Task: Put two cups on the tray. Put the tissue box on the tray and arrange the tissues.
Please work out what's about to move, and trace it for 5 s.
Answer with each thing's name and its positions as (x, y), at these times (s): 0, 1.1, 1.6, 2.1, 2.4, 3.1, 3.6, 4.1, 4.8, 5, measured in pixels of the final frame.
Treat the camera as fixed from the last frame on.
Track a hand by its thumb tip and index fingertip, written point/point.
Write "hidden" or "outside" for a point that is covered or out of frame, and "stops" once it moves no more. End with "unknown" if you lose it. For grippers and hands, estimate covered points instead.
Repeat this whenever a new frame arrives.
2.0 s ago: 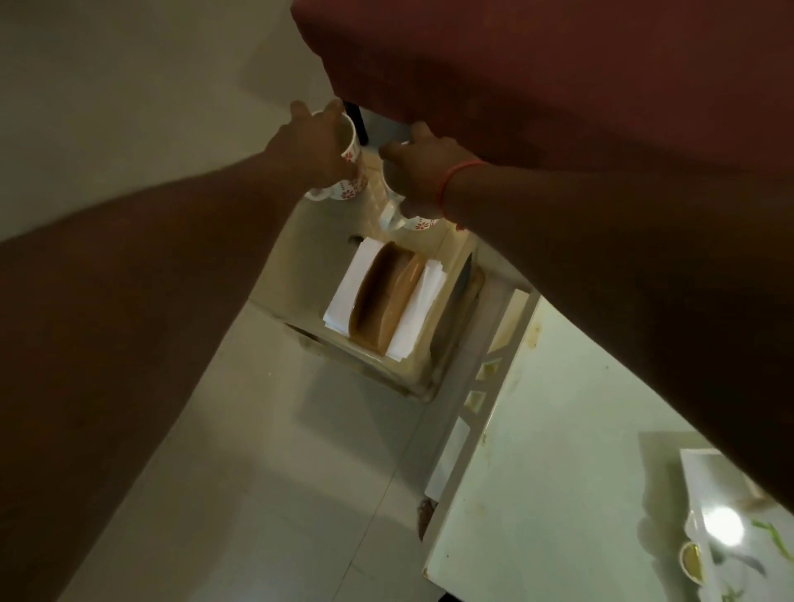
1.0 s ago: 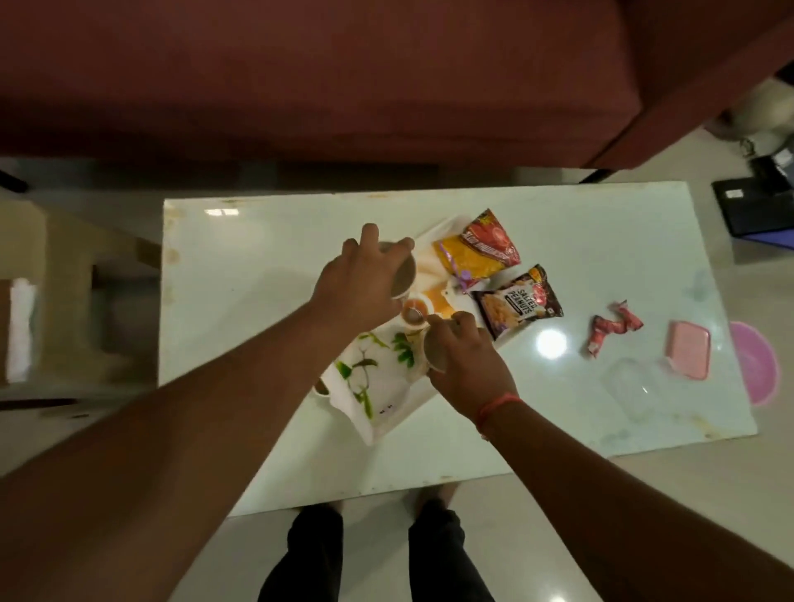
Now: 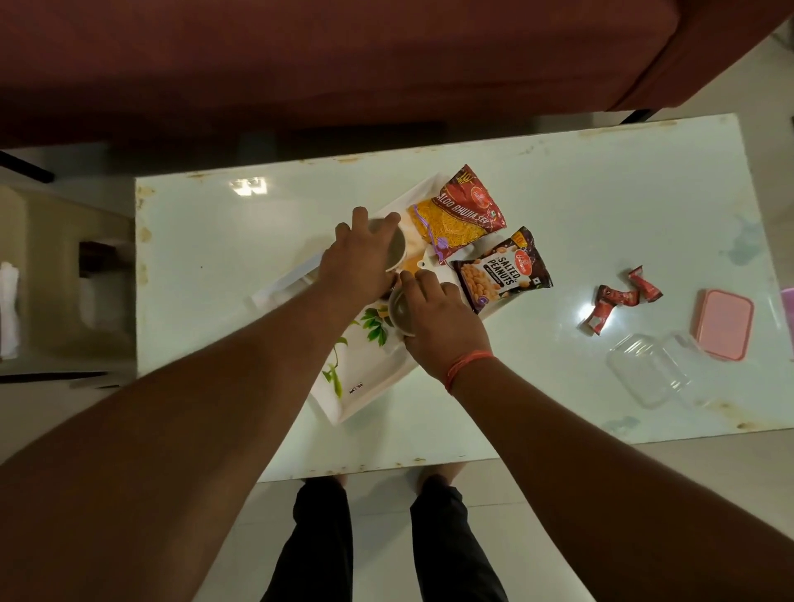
brown wooden tissue holder: outside outside outside outside (238, 328) (314, 328) (313, 335) (321, 335) stops
stack of white tissues: (7, 310) (7, 310) (7, 310) (7, 310) (7, 310) (7, 310) (7, 310) (7, 310) (15, 328) (39, 351)
left hand: (392, 275)/(391, 215) (92, 359)/(55, 322) outside outside (196, 337)/(206, 325) (307, 327)/(295, 317) (235, 344)/(220, 341) outside outside (0, 366)/(17, 371)
right hand: (409, 334)/(408, 272) (96, 378)/(115, 322) outside outside (201, 353)/(183, 318) (302, 349)/(299, 330) (306, 369)/(301, 317) (61, 394)/(71, 358) (45, 357)/(34, 356) (65, 364)/(56, 364)

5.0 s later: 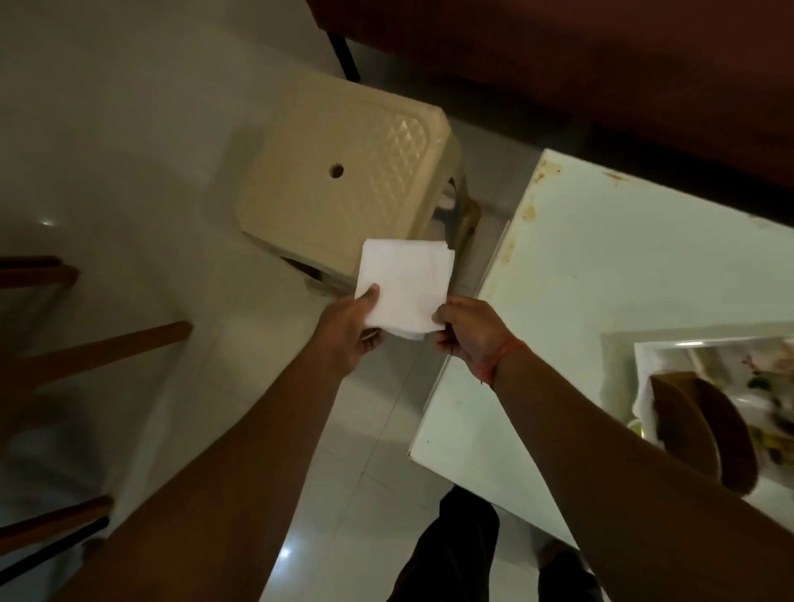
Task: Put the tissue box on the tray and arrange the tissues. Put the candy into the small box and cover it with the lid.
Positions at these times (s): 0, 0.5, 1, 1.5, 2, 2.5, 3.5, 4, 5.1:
stack of white tissues: (404, 287) (654, 495) outside outside (788, 489) (740, 449) (716, 445) (715, 453) (715, 453)
left hand: (381, 288)/(382, 297) (627, 492)/(624, 478) outside outside outside (755, 410)/(723, 385) (721, 390)/(698, 378) (694, 408)/(650, 398) outside
right hand: (437, 318)/(426, 313) (674, 497)/(677, 485) outside outside (781, 556)/(770, 493) (747, 497)/(769, 454) (732, 505)/(750, 490) (755, 540)/(787, 524) outside

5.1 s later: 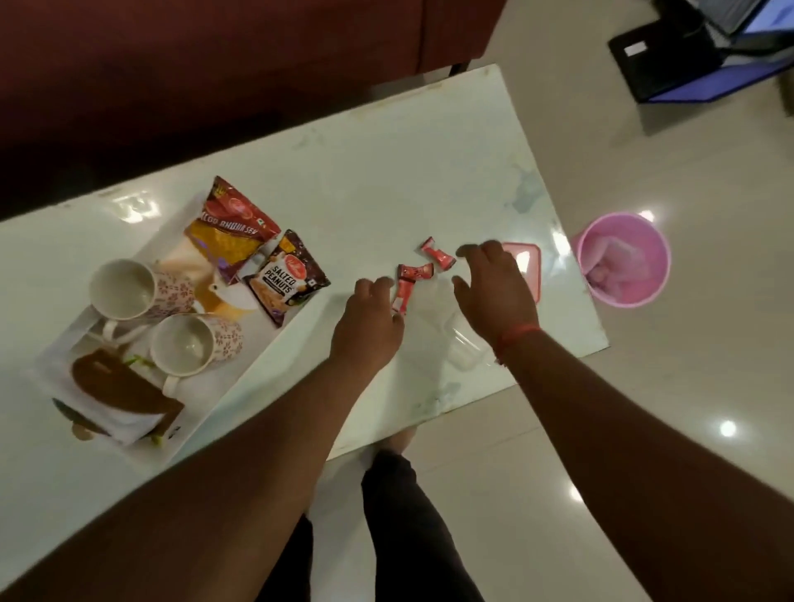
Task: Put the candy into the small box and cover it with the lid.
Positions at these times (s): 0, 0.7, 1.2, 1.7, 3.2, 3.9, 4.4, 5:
red wrapped candy: (402, 295) (408, 282) (480, 317) (470, 323) hidden hidden hidden hidden
red wrapped candy: (416, 272) (430, 252) (495, 328) (490, 345) hidden hidden hidden hidden
red wrapped candy: (437, 253) (448, 254) (499, 315) (507, 325) hidden hidden hidden hidden
pink rectangular lid: (521, 271) (521, 271) (521, 271) (521, 271) (469, 305) (471, 321) stops
left hand: (399, 312)/(392, 281) (414, 288)/(401, 274) (485, 323)/(474, 298) (458, 316)/(455, 298) (474, 279)/(479, 292) (470, 291)/(467, 280) (462, 296)/(459, 296) (464, 301)/(463, 297)
right hand: (458, 281)/(461, 254) (448, 256)/(445, 250) (496, 325)/(501, 328) (498, 333)/(504, 336) (492, 326)/(488, 299) (455, 359)/(507, 312) (468, 360)/(500, 307) (459, 355)/(501, 308)

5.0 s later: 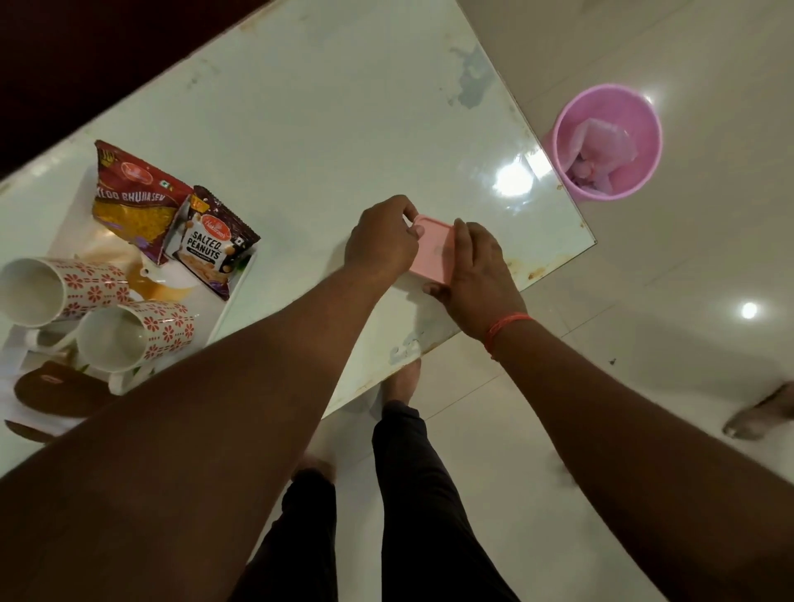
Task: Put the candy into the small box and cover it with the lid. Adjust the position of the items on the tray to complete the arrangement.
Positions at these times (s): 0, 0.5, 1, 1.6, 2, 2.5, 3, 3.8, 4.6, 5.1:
small clear plastic box: (429, 258) (412, 249) (339, 147) stops
pink rectangular lid: (432, 248) (415, 240) (338, 138) (341, 143) stops
left hand: (417, 225)/(415, 220) (375, 219)/(372, 231) (328, 179)/(340, 151) (319, 179)/(327, 169) (306, 420)/(308, 411) (4, 470)/(45, 451) outside/(11, 409) outside/(1, 365) outside/(9, 353) outside/(19, 352)
right hand: (425, 287)/(463, 224) (395, 266)/(451, 224) (331, 176)/(380, 109) (321, 189)/(378, 107) (313, 264)/(308, 247) (177, 135)/(201, 203) (206, 145)/(234, 221) (269, 164)/(272, 232) (280, 173)/(279, 235) (280, 169)/(276, 233)

